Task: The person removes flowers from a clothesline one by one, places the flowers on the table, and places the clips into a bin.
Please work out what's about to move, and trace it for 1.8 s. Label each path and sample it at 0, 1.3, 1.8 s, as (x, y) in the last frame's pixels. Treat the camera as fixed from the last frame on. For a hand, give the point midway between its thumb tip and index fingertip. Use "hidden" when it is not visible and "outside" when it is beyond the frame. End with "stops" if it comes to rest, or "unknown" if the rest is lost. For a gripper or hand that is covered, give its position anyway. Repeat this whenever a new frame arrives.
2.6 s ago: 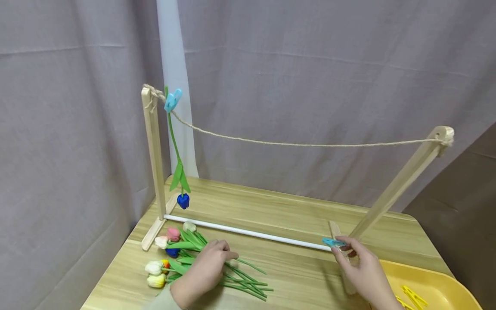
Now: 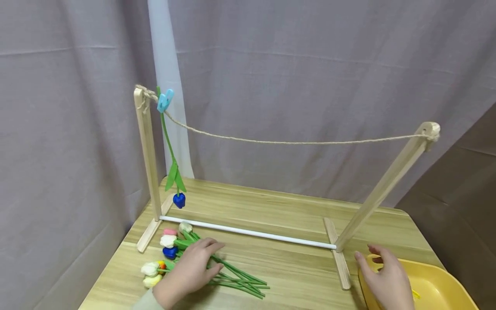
left hand: (233, 253) (190, 185) (183, 160)
right hand: (369, 248) (262, 184) (245, 165)

